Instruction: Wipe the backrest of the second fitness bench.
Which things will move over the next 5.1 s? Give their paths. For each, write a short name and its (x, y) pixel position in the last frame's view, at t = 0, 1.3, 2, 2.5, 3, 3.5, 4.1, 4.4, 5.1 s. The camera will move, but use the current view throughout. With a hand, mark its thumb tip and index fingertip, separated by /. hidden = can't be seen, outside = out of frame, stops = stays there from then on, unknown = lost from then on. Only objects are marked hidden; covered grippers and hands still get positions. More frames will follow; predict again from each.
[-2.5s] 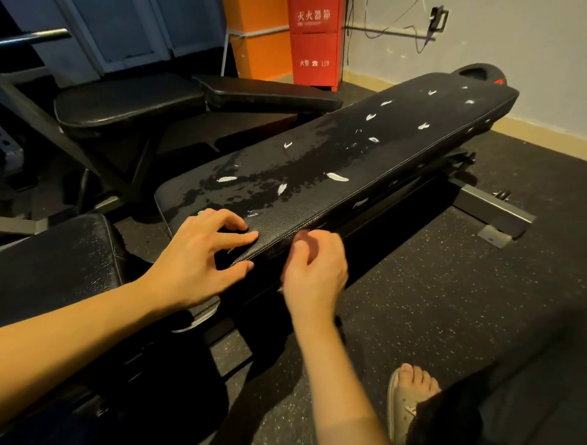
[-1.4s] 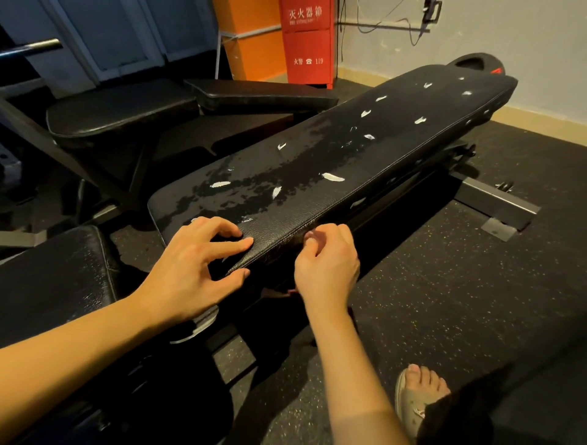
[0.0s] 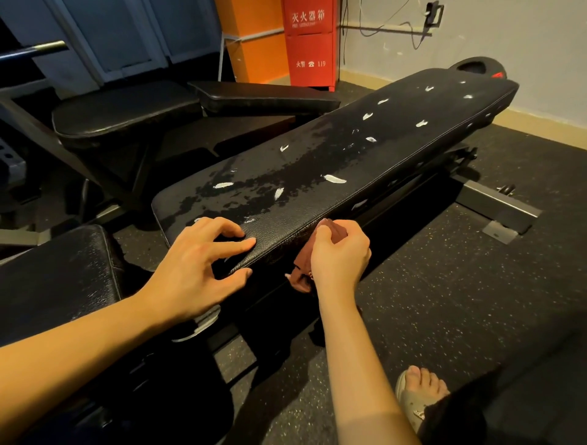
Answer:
reddish-brown cleaning cloth: (309, 257) (262, 302) (265, 288) (263, 290) (257, 281) (249, 279) (265, 277) (344, 221) (391, 202)
left hand: (249, 270)/(255, 240) (237, 271)/(255, 239) (238, 269)/(255, 239) (238, 269)/(256, 239) (235, 266)/(255, 239) (222, 259)/(254, 239) (232, 254)/(256, 240) (251, 241)/(259, 233) (338, 219)/(335, 198)
right hand: (331, 224)/(328, 227) (282, 270)/(278, 272) (287, 259)/(279, 264) (281, 262)/(279, 266) (263, 257)/(278, 262) (259, 260)/(273, 268) (275, 255)/(289, 263) (351, 201)/(355, 204) (398, 189)/(390, 182)

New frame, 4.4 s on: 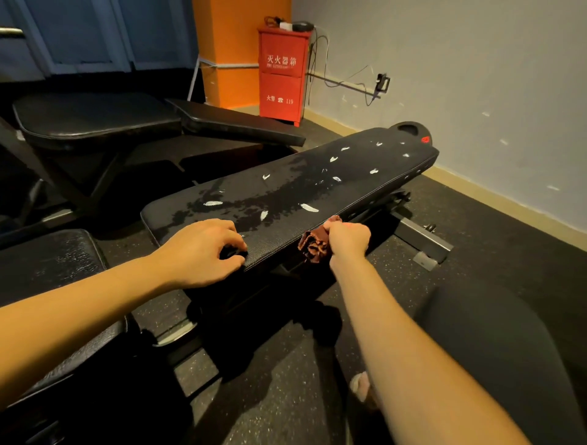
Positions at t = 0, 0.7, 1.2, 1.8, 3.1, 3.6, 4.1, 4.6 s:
reddish-brown cleaning cloth: (316, 242) (352, 229) (329, 241) (348, 229) (351, 229) (325, 257) (326, 243) (323, 256)
left hand: (246, 253)/(250, 247) (312, 240)/(310, 223) (313, 232)/(310, 224) stops
right hand: (323, 227)/(326, 229) (358, 220)/(352, 214) (340, 228)/(339, 225) (356, 218)/(353, 218) (348, 222)/(346, 226) (334, 224)/(335, 228) (324, 234)/(323, 234) (337, 224)/(337, 229)

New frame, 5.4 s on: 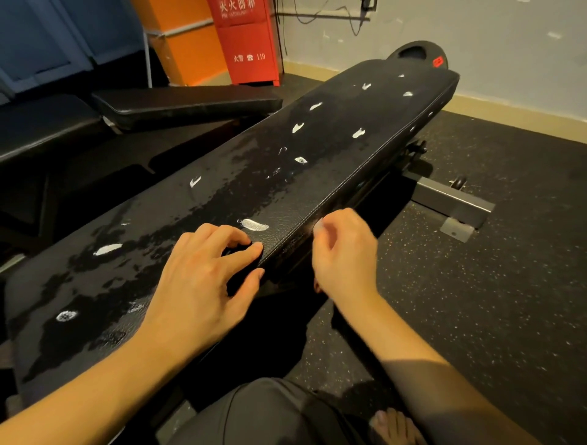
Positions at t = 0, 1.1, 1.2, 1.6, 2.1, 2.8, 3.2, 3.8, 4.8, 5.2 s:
reddish-brown cleaning cloth: (327, 239) (307, 259) (291, 291) (351, 213) (344, 226) (313, 238) (303, 256) (290, 273) (281, 182) (143, 194)
left hand: (258, 272)/(257, 251) (257, 272)/(256, 251) (258, 271)/(257, 252) (258, 271)/(257, 251) (257, 272)/(256, 252) (257, 272)/(256, 253) (254, 272)/(258, 251) (250, 272)/(257, 252) (241, 265)/(244, 245) (98, 224)/(114, 203)
right hand: (320, 226)/(320, 232) (296, 244)/(297, 251) (304, 242)/(305, 246) (366, 195)/(369, 193) (360, 220)/(367, 206) (323, 228)/(328, 228) (302, 251)/(314, 251) (290, 259)/(298, 256) (281, 188)/(292, 151) (144, 186)/(112, 162)

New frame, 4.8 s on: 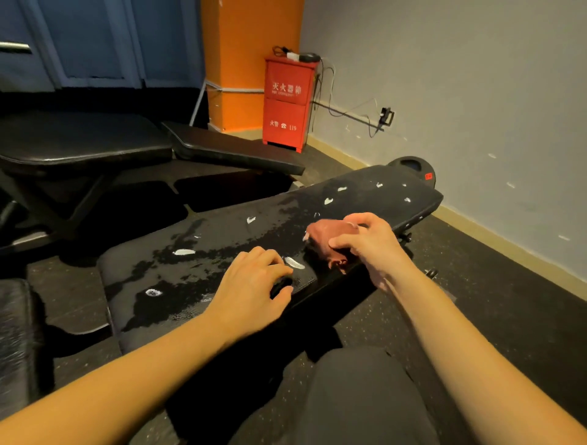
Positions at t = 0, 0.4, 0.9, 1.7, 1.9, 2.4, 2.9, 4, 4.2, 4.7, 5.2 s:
reddish-brown cleaning cloth: (328, 239) (269, 228) (292, 250) (163, 305) (279, 263) (262, 265) hidden hidden hidden hidden hidden
left hand: (292, 287)/(291, 274) (252, 240)/(247, 228) (221, 298)/(210, 287) (165, 335)/(144, 269) (160, 339)/(135, 275) (154, 340)/(133, 268) (143, 348)/(124, 267) (137, 347)/(113, 266) (138, 346)/(115, 267) (140, 348)/(117, 267) (141, 342)/(121, 265)
right hand: (329, 244)/(339, 222) (274, 225)/(257, 206) (286, 223)/(277, 221) (161, 299)/(172, 289) (276, 254)/(279, 247) (258, 259)/(259, 251) (197, 300)/(188, 291) (174, 256)/(179, 255) (255, 214)/(257, 212) (261, 212)/(263, 210) (249, 210)/(253, 211)

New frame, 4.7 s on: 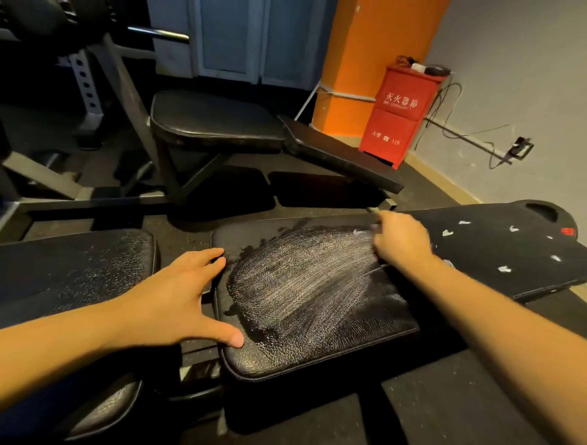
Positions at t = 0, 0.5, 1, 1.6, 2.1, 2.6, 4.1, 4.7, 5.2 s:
left hand: (243, 342)/(230, 246) (247, 337)/(233, 245) (247, 337)/(233, 245) (249, 337)/(231, 249) (239, 356)/(222, 261) (237, 359)/(221, 258) (237, 362)/(221, 258) (237, 358)/(222, 259) (233, 364)/(220, 262)
right hand: (374, 228)/(374, 225) (360, 221)/(363, 223) (293, 268)/(294, 276) (242, 263)/(247, 261) (257, 259)/(260, 259) (356, 267)/(357, 265) (350, 322)/(350, 317) (286, 302)/(284, 294) (240, 310)/(239, 298)

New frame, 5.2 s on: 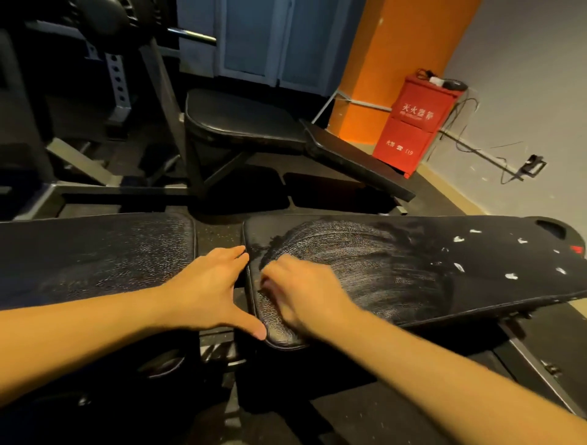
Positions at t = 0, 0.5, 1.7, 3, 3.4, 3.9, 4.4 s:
left hand: (267, 333)/(253, 247) (267, 335)/(251, 258) (270, 340)/(250, 270) (274, 334)/(250, 261) (279, 300)/(263, 234) (279, 309)/(269, 239) (294, 322)/(287, 242)
right hand: (272, 289)/(270, 280) (287, 221)/(291, 217) (264, 259)/(265, 256) (375, 226)/(379, 225) (284, 225)/(288, 225) (310, 237)/(313, 238) (347, 264)/(351, 261)

